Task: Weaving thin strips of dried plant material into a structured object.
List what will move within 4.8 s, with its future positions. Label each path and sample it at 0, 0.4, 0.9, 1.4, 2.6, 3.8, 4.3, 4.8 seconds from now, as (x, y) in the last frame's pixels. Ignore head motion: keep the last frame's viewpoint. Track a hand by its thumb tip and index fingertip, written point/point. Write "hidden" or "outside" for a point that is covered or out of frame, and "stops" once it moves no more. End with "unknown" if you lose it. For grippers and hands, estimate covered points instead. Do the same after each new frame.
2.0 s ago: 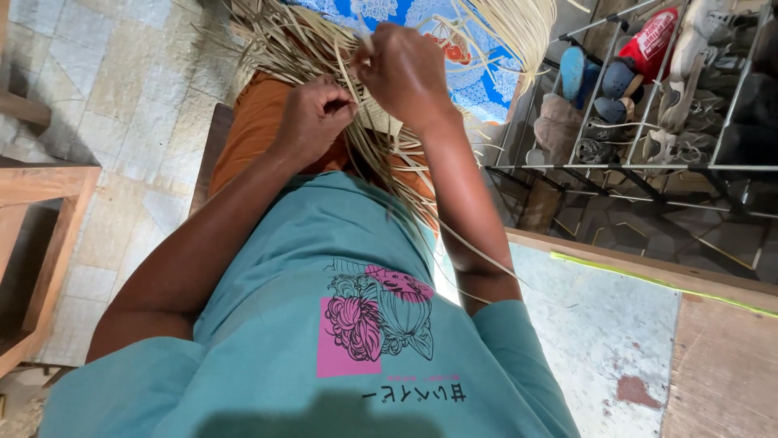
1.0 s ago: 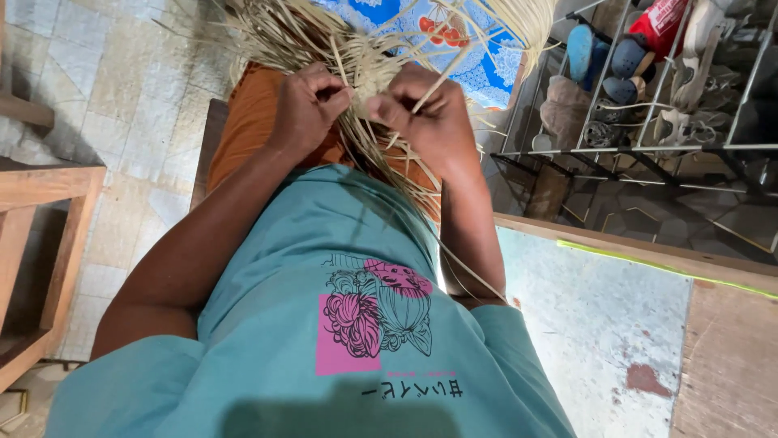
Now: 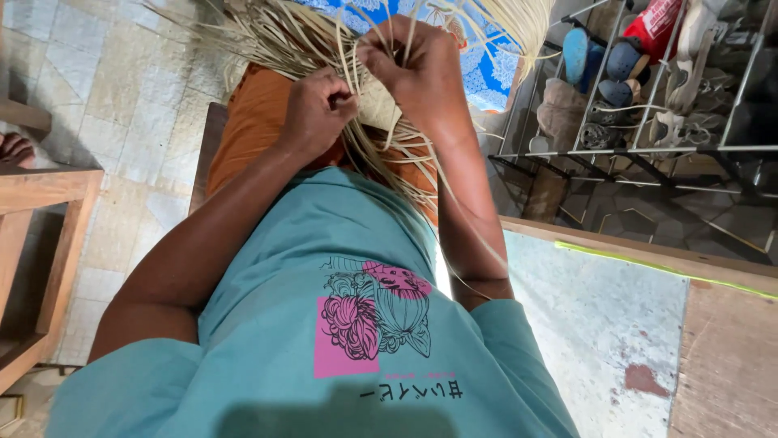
partly woven straw piece with loose strips: (377, 107) (372, 109) (365, 101) (377, 91) (382, 97) (366, 98) (374, 87) (393, 93)
left hand: (353, 99)/(349, 108) (354, 100)/(352, 111) (348, 93)/(337, 106) (356, 94)/(342, 88) outside (358, 88)/(351, 82) (344, 87)/(339, 107) (372, 96)/(370, 98)
right hand: (362, 47)/(369, 64) (358, 74)/(366, 67) (362, 89)/(360, 89) (377, 130)/(391, 140) (361, 140)/(366, 143) (366, 90)/(357, 77) (329, 89)/(336, 89) (232, 181)/(237, 174)

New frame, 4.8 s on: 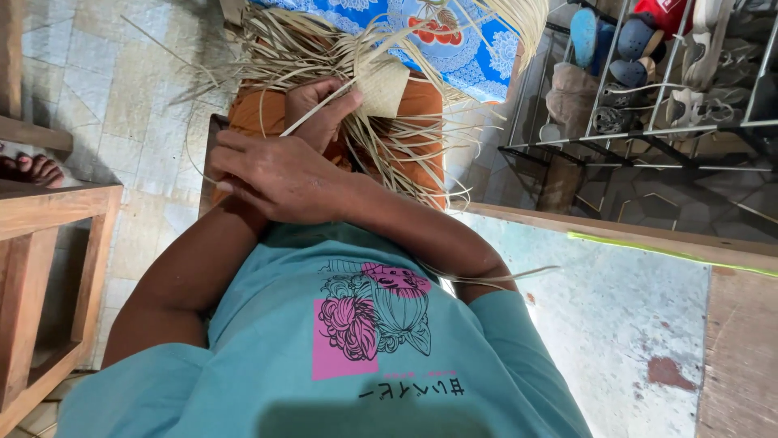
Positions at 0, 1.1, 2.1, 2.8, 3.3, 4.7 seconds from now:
partly woven straw piece with loose strips: (378, 88) (361, 77) (351, 75) (338, 66) (345, 68) (350, 84)
left hand: (361, 92)/(360, 95) (310, 66)/(302, 68) (319, 102)/(322, 99) (319, 107)/(324, 102) (314, 106)/(317, 103) (324, 111)/(322, 111)
right hand: (219, 186)/(225, 179) (333, 101)/(367, 121) (339, 98)/(347, 122) (312, 84)/(310, 90) (318, 91)/(315, 91) (321, 131)/(331, 135)

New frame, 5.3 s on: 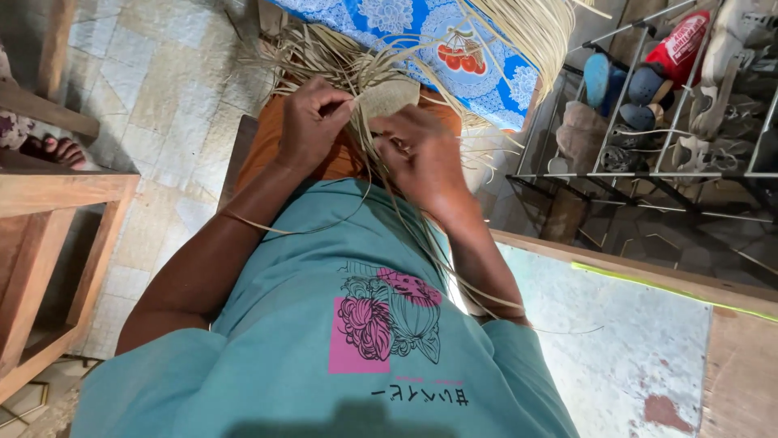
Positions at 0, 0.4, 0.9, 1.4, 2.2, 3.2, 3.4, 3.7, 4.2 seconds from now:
partly woven straw piece with loose strips: (387, 97) (396, 110) (396, 107) (388, 126) (396, 107) (382, 127) (389, 124) (388, 125) (381, 120)
left hand: (353, 100)/(355, 99) (363, 110)/(365, 115) (367, 116)/(365, 122) (368, 116)/(361, 128) (363, 115)/(360, 123) (369, 123)/(362, 134) (371, 120)/(365, 127) (372, 122)/(362, 132) (371, 115)/(353, 130)
right hand: (376, 139)/(371, 123) (362, 152)/(369, 154) (375, 142)/(384, 161) (340, 65)/(345, 80) (369, 151)/(377, 151) (369, 100)/(368, 103) (368, 72)/(369, 82) (377, 89)/(407, 111) (361, 86)/(366, 90)

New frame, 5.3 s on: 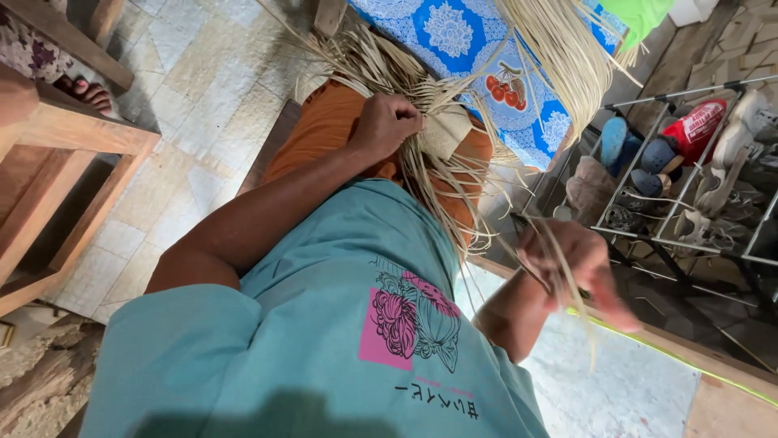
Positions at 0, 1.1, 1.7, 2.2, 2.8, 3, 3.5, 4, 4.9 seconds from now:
partly woven straw piece with loose strips: (442, 129) (443, 127) (447, 122) (439, 119) (440, 125) (460, 115) (465, 128) (465, 119) (440, 136)
left hand: (423, 119)/(423, 120) (354, 11)/(346, 13) (431, 122)/(407, 118) (432, 118)/(423, 122) (437, 114)/(432, 121) (390, 99)/(405, 107) (444, 119)/(432, 132) (416, 113)/(415, 123) (418, 122)/(416, 124)
right hand: (621, 325)/(553, 312) (409, 154)/(434, 173) (412, 153)/(423, 163) (438, 120)/(438, 114) (441, 114)/(448, 121) (414, 115)/(416, 110) (332, 163)/(330, 156) (427, 143)/(416, 133) (435, 147)/(460, 117)

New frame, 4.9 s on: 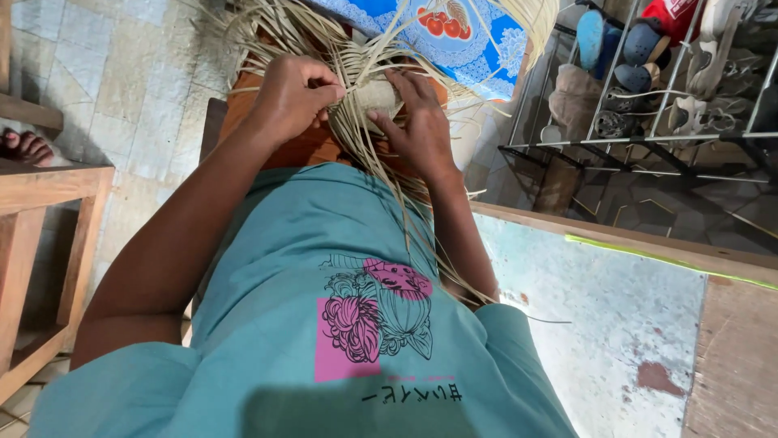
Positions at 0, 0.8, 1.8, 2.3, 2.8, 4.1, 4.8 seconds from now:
partly woven straw piece with loose strips: (372, 97) (358, 94) (355, 89) (371, 85) (352, 105) (368, 87) (370, 88)
left hand: (342, 88)/(342, 90) (329, 99)/(334, 96) (335, 99)/(336, 107) (335, 98)/(336, 105) (339, 99)/(338, 109) (333, 95)/(333, 106) (342, 97)/(341, 105)
right hand: (369, 112)/(388, 70) (354, 88)/(343, 76) (338, 119)/(363, 143) (349, 126)/(359, 131) (309, 77)/(311, 95) (350, 125)/(368, 138) (356, 127)/(362, 127)

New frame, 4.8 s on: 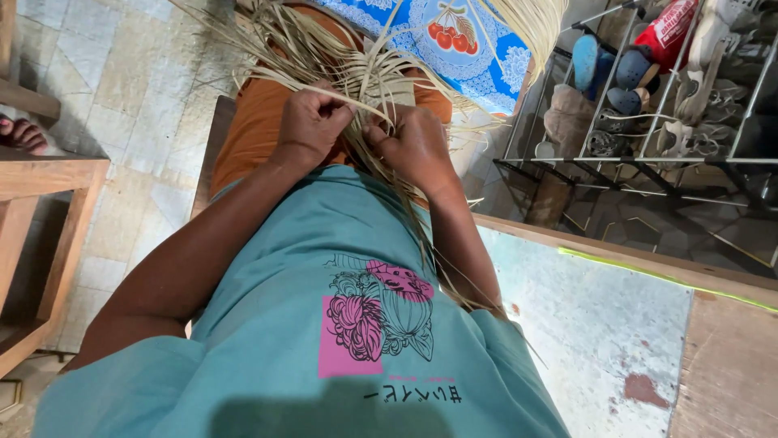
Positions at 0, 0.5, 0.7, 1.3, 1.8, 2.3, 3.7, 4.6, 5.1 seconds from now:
partly woven straw piece with loose strips: (383, 95) (382, 116) (376, 113) (376, 113) (379, 99) (386, 101) (390, 90) (386, 84) (399, 97)
left hand: (354, 102)/(353, 110) (361, 103)/(357, 113) (357, 104)/(347, 121) (361, 107)/(347, 123) (364, 101)/(352, 112) (367, 99)/(350, 103) (370, 96)/(362, 100) (350, 107)/(354, 110) (374, 90)/(370, 95)
right hand: (368, 132)/(373, 132) (366, 57)/(360, 62) (376, 99)/(371, 95) (365, 90)/(370, 92) (370, 125)/(375, 115) (416, 90)/(396, 104) (369, 124)/(378, 123) (343, 100)/(345, 95) (271, 175)/(264, 174)

